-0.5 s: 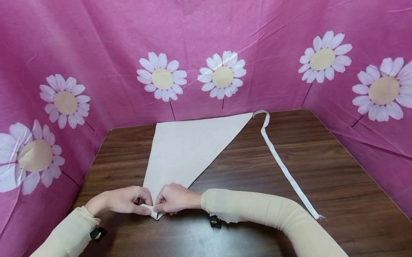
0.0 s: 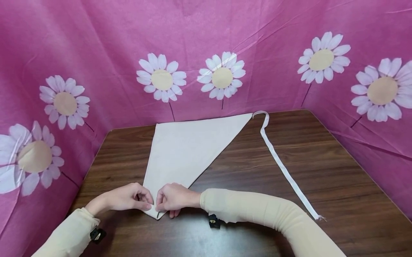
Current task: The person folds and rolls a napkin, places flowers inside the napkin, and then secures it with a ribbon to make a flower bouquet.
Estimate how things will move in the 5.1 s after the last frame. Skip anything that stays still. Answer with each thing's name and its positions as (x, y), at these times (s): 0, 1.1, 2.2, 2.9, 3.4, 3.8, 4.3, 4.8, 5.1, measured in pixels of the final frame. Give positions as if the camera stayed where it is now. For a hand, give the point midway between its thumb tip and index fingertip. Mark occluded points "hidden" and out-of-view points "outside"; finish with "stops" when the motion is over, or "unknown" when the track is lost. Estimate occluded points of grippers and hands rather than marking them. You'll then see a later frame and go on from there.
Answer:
left hand: (153, 210) (149, 217) (151, 214) (152, 213) (153, 211) (152, 210) (154, 208) (154, 201) (154, 207)

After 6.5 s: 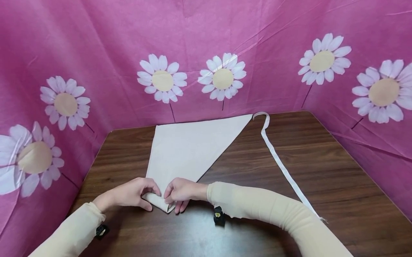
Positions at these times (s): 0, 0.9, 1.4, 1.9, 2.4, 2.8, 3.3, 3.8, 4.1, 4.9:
left hand: (158, 205) (160, 203) (161, 199) (161, 203) (162, 202) (163, 203) (167, 203) (166, 198) (166, 201) (170, 201)
right hand: (168, 205) (168, 202) (167, 205) (171, 201) (171, 202) (171, 200) (173, 203) (176, 204) stops

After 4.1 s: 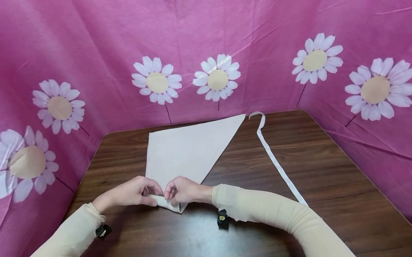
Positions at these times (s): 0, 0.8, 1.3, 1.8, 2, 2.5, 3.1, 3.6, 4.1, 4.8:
left hand: (162, 203) (166, 203) (171, 199) (170, 197) (171, 203) (173, 204) (172, 207) (174, 203) (176, 199) (176, 201)
right hand: (173, 205) (174, 203) (178, 203) (181, 201) (182, 199) (183, 201) (181, 206) (179, 205) (185, 201) (190, 202)

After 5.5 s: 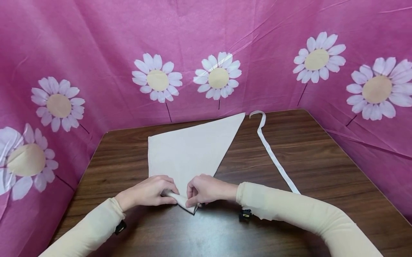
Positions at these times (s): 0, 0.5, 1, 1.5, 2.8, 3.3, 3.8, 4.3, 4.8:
left hand: (180, 202) (184, 200) (187, 198) (179, 192) (188, 196) (189, 195) (191, 188) stops
right hand: (191, 205) (192, 203) (197, 203) (201, 203) (196, 200) (200, 202) (202, 198) (205, 195) (210, 192)

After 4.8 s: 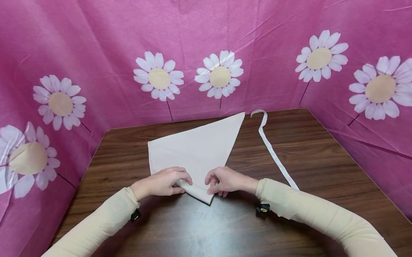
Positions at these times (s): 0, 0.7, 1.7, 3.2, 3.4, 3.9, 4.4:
cream cloth napkin: (194, 156) (194, 156) (198, 160) (201, 163) stops
left hand: (190, 190) (192, 187) (201, 191) (201, 194) (202, 193) (204, 192) (204, 189)
right hand: (211, 191) (210, 186) (214, 194) (219, 191) (219, 196) (221, 196) (224, 194)

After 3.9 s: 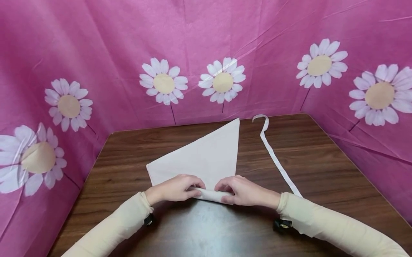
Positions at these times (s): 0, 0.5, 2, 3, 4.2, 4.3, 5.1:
left hand: (206, 194) (206, 190) (212, 196) (222, 197) (217, 195) (218, 195) (219, 190)
right hand: (223, 198) (225, 196) (234, 192) (239, 196) (237, 186) stops

